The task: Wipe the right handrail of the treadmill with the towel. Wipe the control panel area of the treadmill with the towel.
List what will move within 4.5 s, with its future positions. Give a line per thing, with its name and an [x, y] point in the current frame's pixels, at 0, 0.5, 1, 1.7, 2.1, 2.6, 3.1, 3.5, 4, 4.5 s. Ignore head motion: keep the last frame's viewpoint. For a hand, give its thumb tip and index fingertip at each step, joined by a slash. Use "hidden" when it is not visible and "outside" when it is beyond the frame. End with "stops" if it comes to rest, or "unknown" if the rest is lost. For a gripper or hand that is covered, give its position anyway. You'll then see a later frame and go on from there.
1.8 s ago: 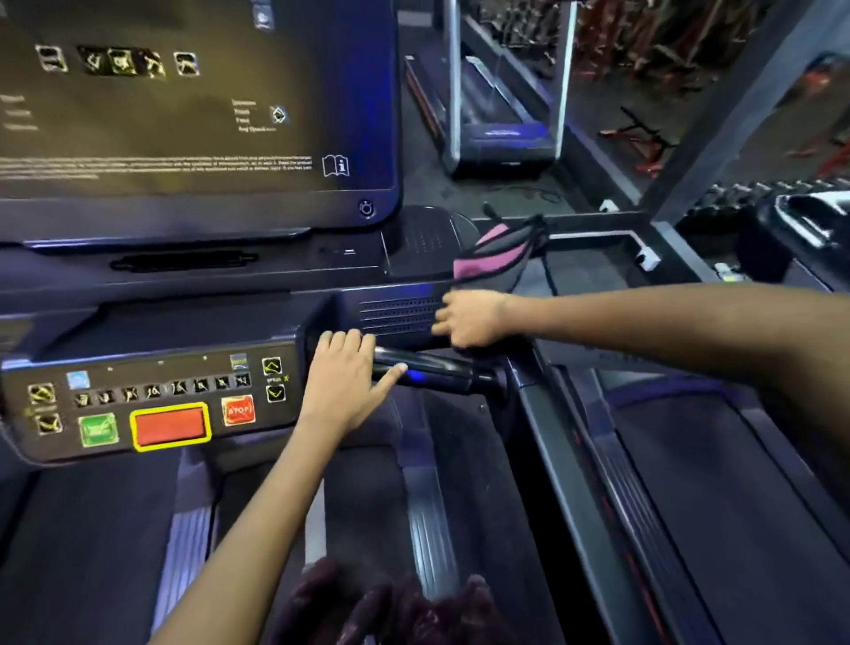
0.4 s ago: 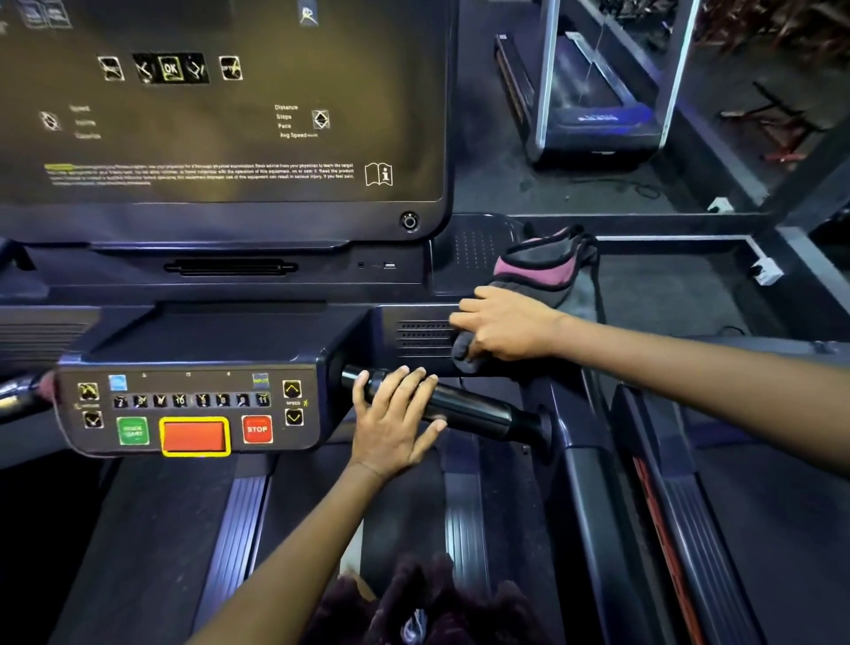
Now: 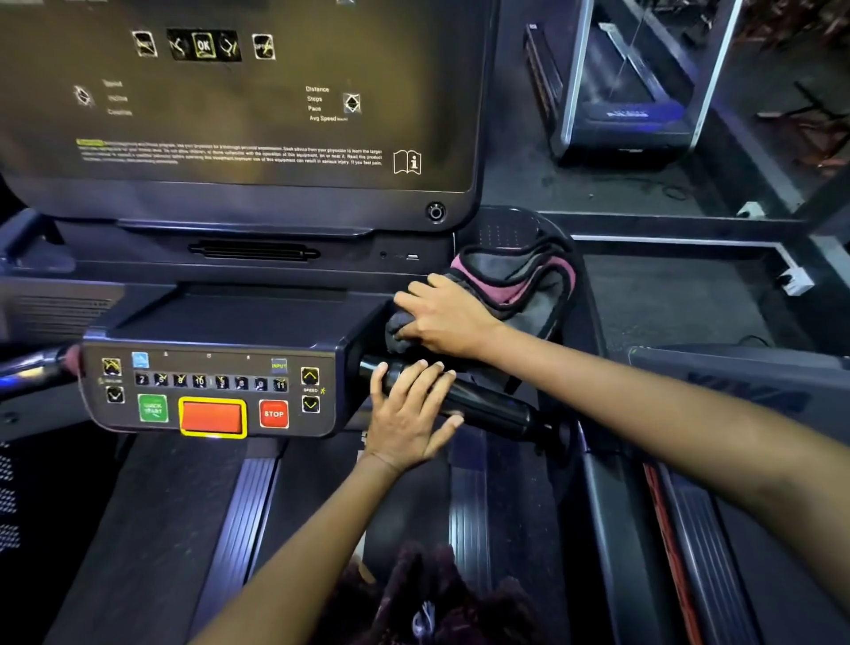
gray and pink towel: [502, 293] [508, 302] [542, 321] [539, 332] [496, 314] [517, 343] [500, 334] [524, 335] [552, 627] outside
left hand: [460, 398]/[444, 362] [459, 396]/[443, 360] [457, 395]/[443, 360] [457, 400]/[446, 362] [459, 400]/[447, 363] [457, 403]/[446, 369] [470, 278]/[473, 301] [512, 258]/[521, 261] [616, 490]/[590, 481] outside
right hand: [419, 336]/[427, 343] [421, 323]/[407, 314] [468, 340]/[451, 314] [468, 318]/[458, 292] [474, 250]/[480, 240] [472, 320]/[465, 308] [457, 333]/[454, 282] [535, 335]/[578, 340] [590, 586]/outside outside

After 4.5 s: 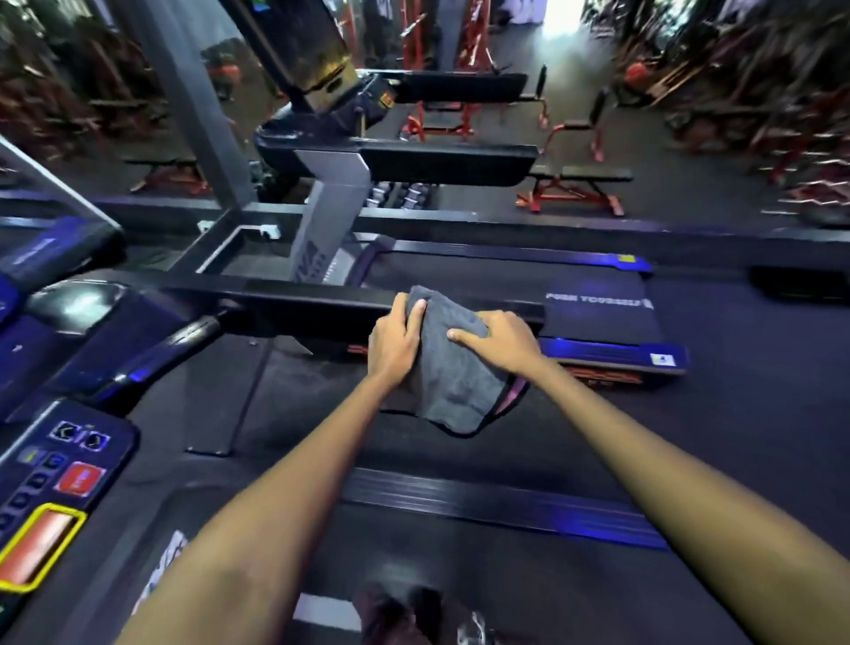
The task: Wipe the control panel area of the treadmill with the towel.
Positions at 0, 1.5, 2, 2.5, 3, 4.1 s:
gray and pink towel: [454, 366] [593, 346] [559, 329] [547, 340] [545, 343] [519, 339]
left hand: [419, 301]/[412, 314] [572, 293]/[558, 306] [547, 281]/[541, 297] [490, 286]/[458, 302] [485, 295]/[454, 302] [492, 287]/[458, 294]
right hand: [447, 331]/[464, 336] [581, 310]/[577, 303] [544, 310]/[524, 289] [531, 313]/[510, 305] [514, 314]/[500, 318] [481, 317]/[471, 329]

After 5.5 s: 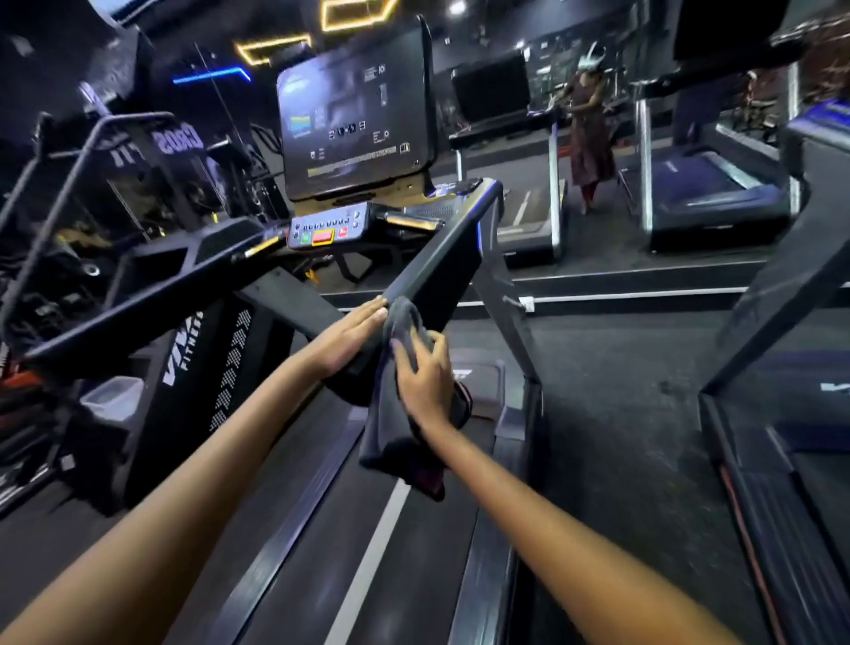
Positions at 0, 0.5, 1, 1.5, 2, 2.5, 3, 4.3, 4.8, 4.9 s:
gray and pink towel: [405, 406] [415, 393] [441, 355] [448, 345] [455, 331] [464, 313] [473, 288] [485, 268] stops
left hand: [381, 320]/[382, 304] [393, 335]/[383, 297] [395, 340]/[363, 329] [399, 338]/[363, 320] [416, 334]/[382, 301] [419, 319]/[381, 297] [421, 304]/[384, 296] [456, 271]/[421, 263] stops
right hand: [394, 339]/[407, 325] [402, 344]/[412, 321] [418, 321]/[421, 295] [422, 318]/[422, 287] [433, 297]/[437, 278] [446, 287]/[448, 265] [451, 257]/[448, 239] [465, 235]/[452, 220] [474, 232]/[463, 215] [476, 234]/[464, 217]

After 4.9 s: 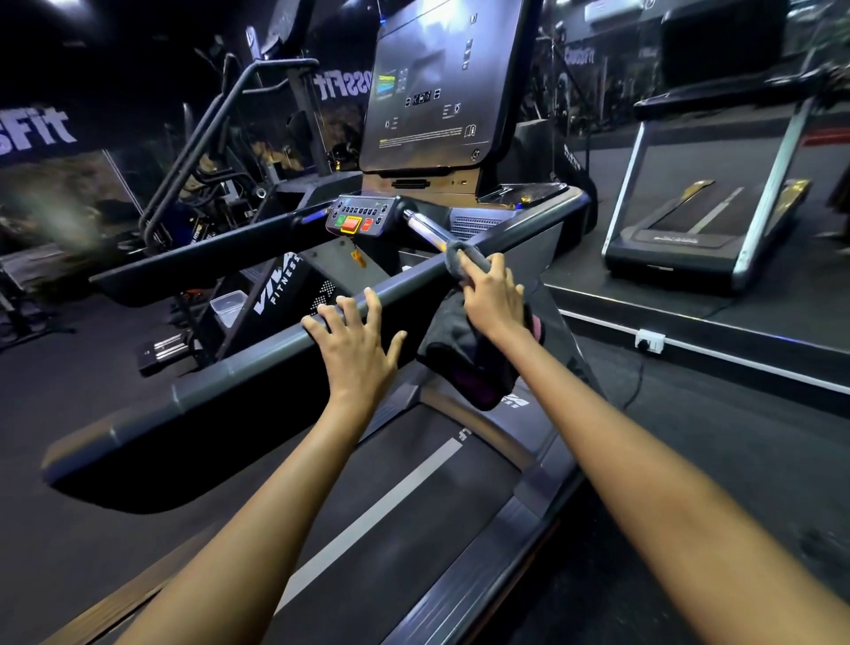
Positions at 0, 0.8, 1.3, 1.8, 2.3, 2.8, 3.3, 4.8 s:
gray and pink towel: [478, 330] [446, 344] [441, 359] [408, 376] [362, 404] [300, 443] [258, 497] [209, 540]
left hand: [399, 334]/[359, 299] [389, 349]/[365, 285] [355, 355]/[346, 294] [318, 391]/[293, 331] [261, 401]/[241, 338] [220, 472]/[174, 395] [203, 469]/[176, 389] [106, 505]/[104, 423]
right hand: [468, 281]/[464, 252] [437, 298]/[431, 263] [430, 325]/[430, 291] [396, 333]/[405, 297] [347, 352]/[360, 314] [277, 412]/[279, 361] [243, 459]/[240, 405] [201, 492]/[235, 435]

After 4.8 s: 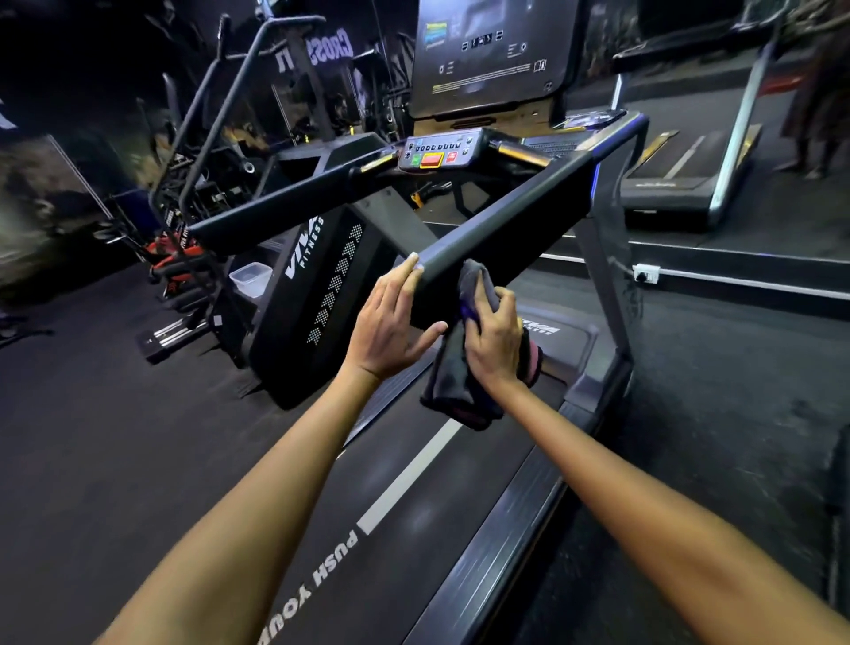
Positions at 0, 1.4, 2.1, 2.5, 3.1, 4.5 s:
gray and pink towel: [475, 354] [559, 424] [664, 491] outside hidden hidden
left hand: [447, 307]/[413, 262] [541, 355]/[547, 360] [653, 395]/[634, 400] [823, 612]/[788, 586] unknown
right hand: [470, 317]/[479, 280] [526, 379]/[544, 318] [697, 427]/[728, 457] outside unknown

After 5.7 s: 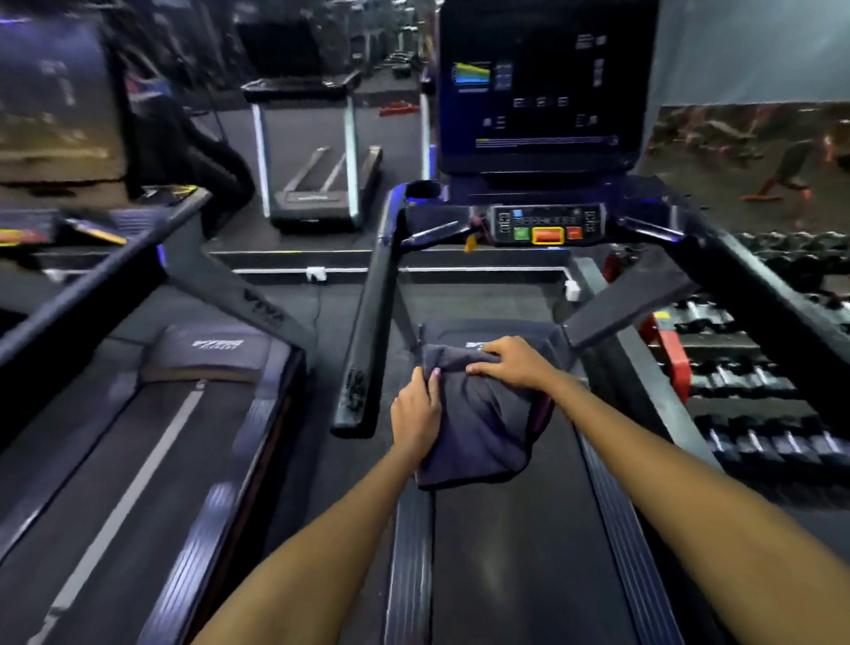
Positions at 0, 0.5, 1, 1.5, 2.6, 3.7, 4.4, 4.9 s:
gray and pink towel: [481, 415] [439, 422] [394, 416] [383, 415] [389, 389] [399, 361] [394, 368] [391, 365]
left hand: [434, 371]/[427, 386] [387, 416]/[367, 422] [343, 408]/[324, 438] [309, 422]/[318, 419] [307, 400]/[317, 412] [350, 384]/[339, 383] [362, 385]/[345, 379] [363, 385]/[345, 381]
right hand: [465, 369]/[491, 375] [405, 387]/[415, 371] [350, 392]/[338, 377] [341, 430]/[324, 410] [350, 384]/[332, 380] [347, 360]/[332, 360] [374, 359]/[351, 356] [372, 352]/[352, 350]

